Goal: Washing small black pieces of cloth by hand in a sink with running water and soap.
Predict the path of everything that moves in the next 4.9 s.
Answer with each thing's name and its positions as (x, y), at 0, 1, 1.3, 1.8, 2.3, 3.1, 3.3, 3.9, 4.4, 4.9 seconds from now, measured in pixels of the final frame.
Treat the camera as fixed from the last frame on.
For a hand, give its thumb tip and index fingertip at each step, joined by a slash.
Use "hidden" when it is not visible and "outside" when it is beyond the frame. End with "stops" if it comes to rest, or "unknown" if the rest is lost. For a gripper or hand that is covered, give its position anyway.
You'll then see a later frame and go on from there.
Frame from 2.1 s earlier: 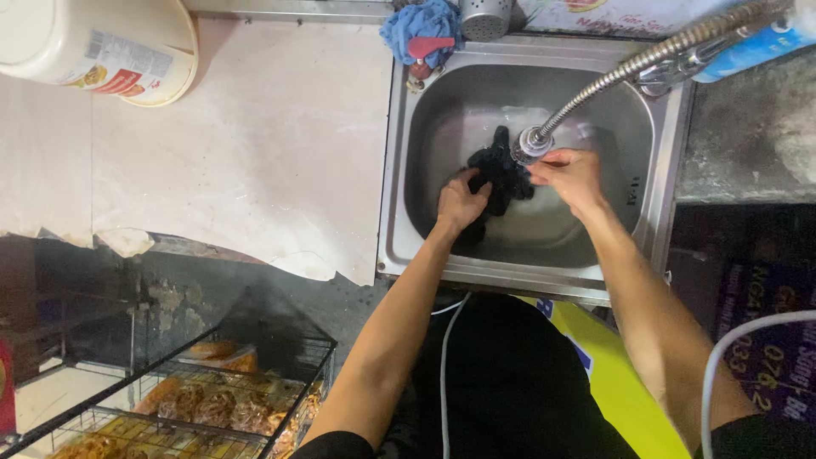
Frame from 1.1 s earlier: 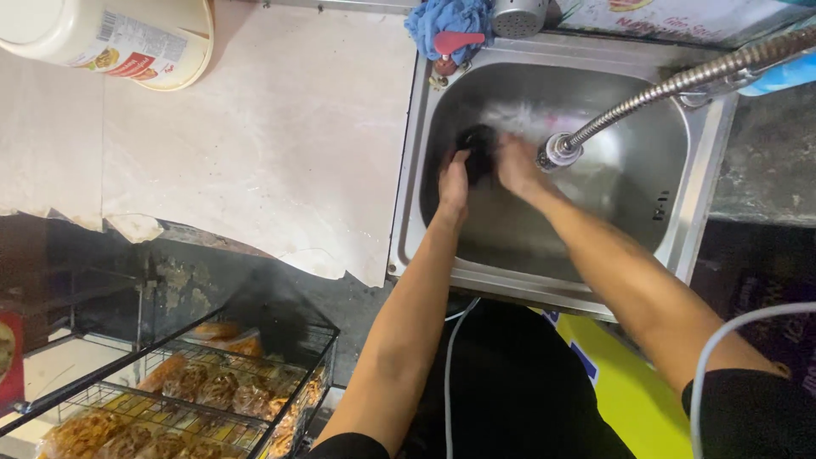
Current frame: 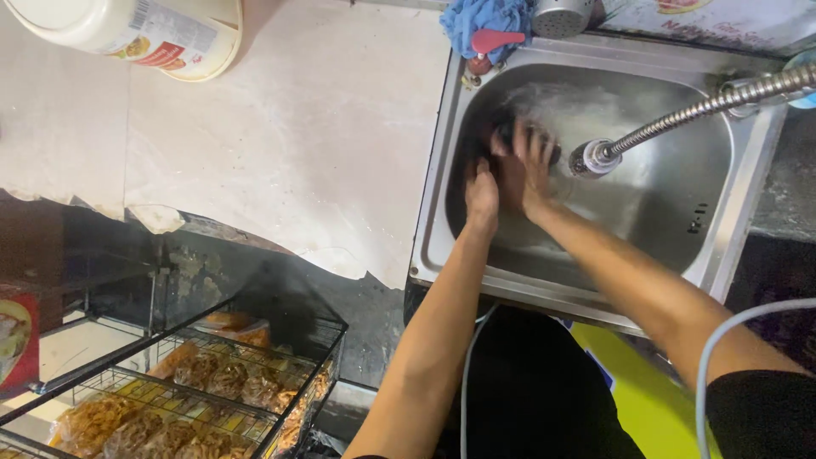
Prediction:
black sock: (502, 138) (549, 204) (520, 182) (492, 137) (597, 191) (500, 150) (522, 118) (550, 205) (509, 132) (523, 165)
black sock: hidden (501, 154) (523, 202) (534, 203) (544, 205) hidden hidden (506, 166) (514, 178) (521, 189)
left hand: (481, 157)/(479, 155) (509, 177)/(496, 171) (502, 164)/(497, 164) (479, 150)/(473, 148) (523, 188)/(498, 174) (487, 152)/(481, 152) (486, 156)/(491, 156) (518, 157)/(510, 152) (482, 143)/(470, 143) (500, 154)/(510, 157)
right hand: (492, 152)/(512, 110) (534, 242)/(538, 192) (541, 173)/(556, 178) (497, 139)/(499, 126) (582, 193)/(610, 168) (515, 172)/(501, 155) (519, 131)/(528, 128) (556, 203)/(569, 174) (495, 183)/(487, 145) (544, 139)/(541, 144)

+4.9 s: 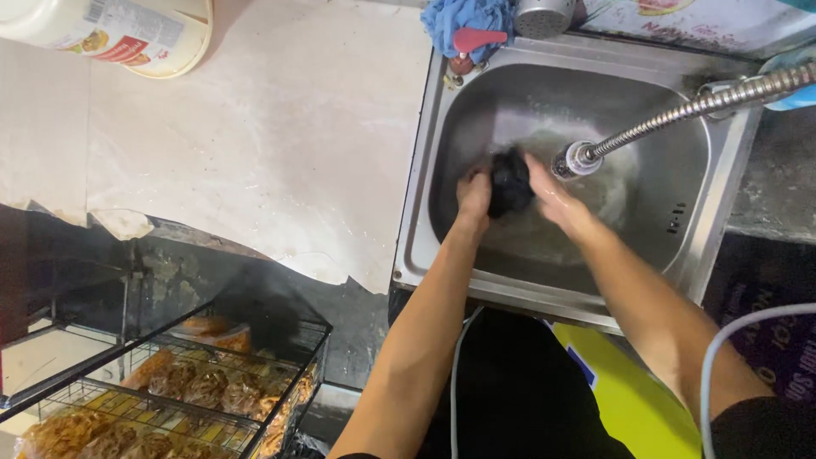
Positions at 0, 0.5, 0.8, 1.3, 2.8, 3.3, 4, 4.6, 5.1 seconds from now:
black sock: (510, 171) (478, 150) (494, 163) (517, 176) (528, 297) (528, 297) (528, 297) (524, 235) (493, 140)
black sock: (509, 195) (501, 191) (496, 189) (479, 160) (502, 212) (502, 212) (502, 212) (502, 212) hidden
left hand: (487, 160)/(497, 163) (465, 162)/(466, 156) (478, 163)/(499, 165) (485, 163)/(476, 159) (512, 257)/(551, 215) (525, 250)/(525, 230) (504, 253)/(490, 251) (506, 245)/(490, 246) (500, 237)/(488, 239)
right hand: (531, 145)/(528, 149) (488, 193)/(474, 163) (505, 127)/(503, 132) (534, 202)/(535, 194) unknown

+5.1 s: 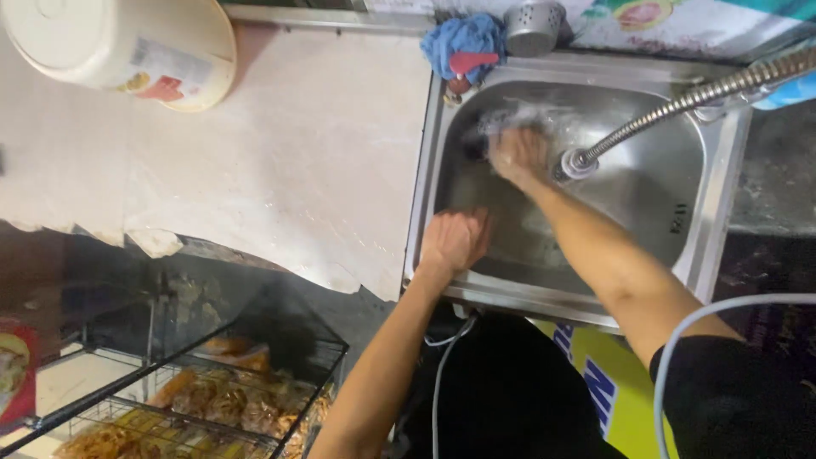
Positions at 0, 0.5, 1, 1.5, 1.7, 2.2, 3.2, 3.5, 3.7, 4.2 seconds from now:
black sock: (482, 143) (493, 163) (498, 174) (522, 176) (519, 194) (540, 228) (527, 197) (603, 191) (604, 174) (500, 164)
black sock: hidden hidden hidden (502, 201) (507, 226) (505, 201) (511, 221) (532, 228) (532, 224) hidden
left hand: (487, 224)/(477, 226) (489, 217)/(477, 223) (479, 207)/(475, 200) (478, 202)/(473, 198) (481, 218)/(476, 213) (521, 216)/(516, 199) (511, 189)/(502, 179) (513, 248)/(508, 231) (526, 226)/(527, 207) (489, 164)/(474, 148)
right hand: (491, 145)/(502, 141) (500, 191)/(501, 173) (486, 199)/(476, 182) (524, 209)/(538, 187) (523, 214)/(533, 212) (549, 240)/(545, 216) (539, 195)/(546, 180) (591, 180)/(608, 181) (574, 230)/(574, 198) (515, 188)/(535, 144)

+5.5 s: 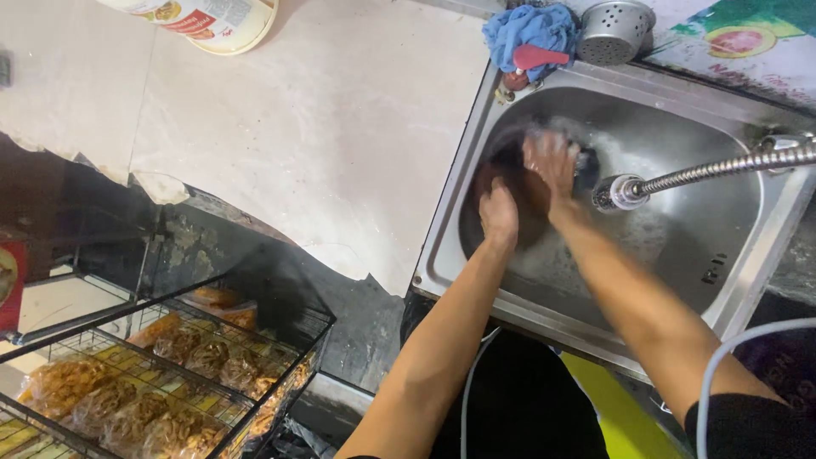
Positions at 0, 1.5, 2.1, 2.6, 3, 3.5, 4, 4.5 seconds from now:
black sock: (523, 166) (556, 218) (537, 170) (649, 243) (669, 257) (689, 281) (692, 227) (640, 241)
faucet spray head on flexible metal hose: (620, 193) (620, 193) (620, 193) (620, 193) (652, 179) (678, 45) (629, 112) (629, 112)
left hand: (496, 176)/(493, 174) (540, 174)/(551, 176) (510, 182)/(533, 177) (587, 218)/(579, 196) (714, 192)/(687, 175) (753, 80)/(690, 69) (659, 279)/(658, 228) (608, 219)/(611, 219)

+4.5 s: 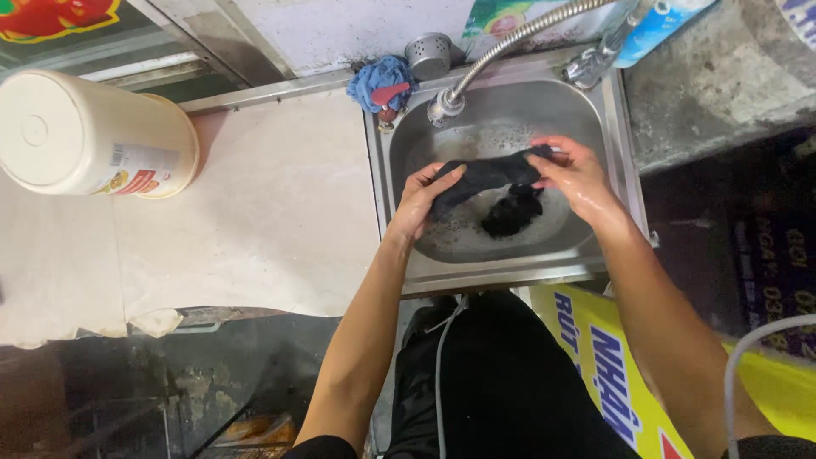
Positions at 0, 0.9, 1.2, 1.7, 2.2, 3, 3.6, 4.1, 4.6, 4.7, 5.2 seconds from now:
black sock: (490, 173) (478, 182) (473, 153) (464, 157) (454, 162) (460, 154) (465, 142) (483, 153) (485, 167) (488, 164) (484, 154)
left hand: (456, 168)/(461, 168) (448, 167)/(459, 171) (449, 155)/(437, 149) (458, 173)/(452, 152) (459, 164)/(475, 178) (440, 141)/(465, 140) (465, 154)/(469, 151) (471, 160)/(473, 152) (477, 168)/(481, 164) (475, 171)/(476, 161) (467, 157)/(467, 147)
right hand: (534, 159)/(532, 141) (521, 155)/(519, 157) (509, 131)/(515, 128) (466, 178)/(458, 149) (481, 167)/(488, 150) (482, 150)/(483, 154) (479, 149)/(478, 142) (504, 142)/(492, 136) (491, 159)/(482, 160) (494, 156)/(487, 153) (490, 165)/(481, 129)

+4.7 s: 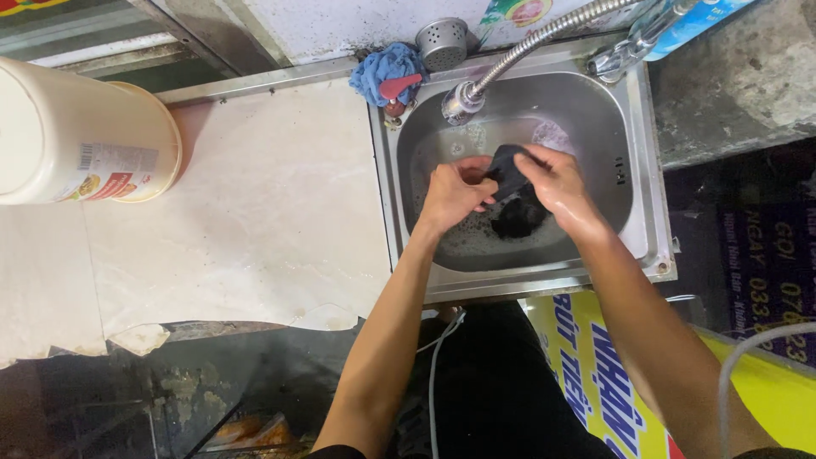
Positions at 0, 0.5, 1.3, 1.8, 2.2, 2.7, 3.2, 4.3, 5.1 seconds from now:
black sock: (507, 171) (506, 163) (503, 162) (476, 145) (468, 146) (468, 148) (473, 181) (455, 144) (472, 179)
left hand: (494, 180)/(494, 166) (487, 165)/(487, 153) (452, 165)/(457, 164) (435, 149)/(423, 147) (475, 163)/(461, 134) (456, 144)/(474, 157) (468, 161)/(483, 160) (437, 148)/(433, 150) (461, 149)/(466, 155)
right hand: (515, 162)/(505, 157) (513, 174)/(505, 135) (528, 173)/(492, 142) (534, 140)/(525, 125) (488, 163)/(482, 132) (471, 150)/(476, 152) (473, 141)/(476, 152) (473, 151)/(475, 137) (456, 170)/(463, 166)

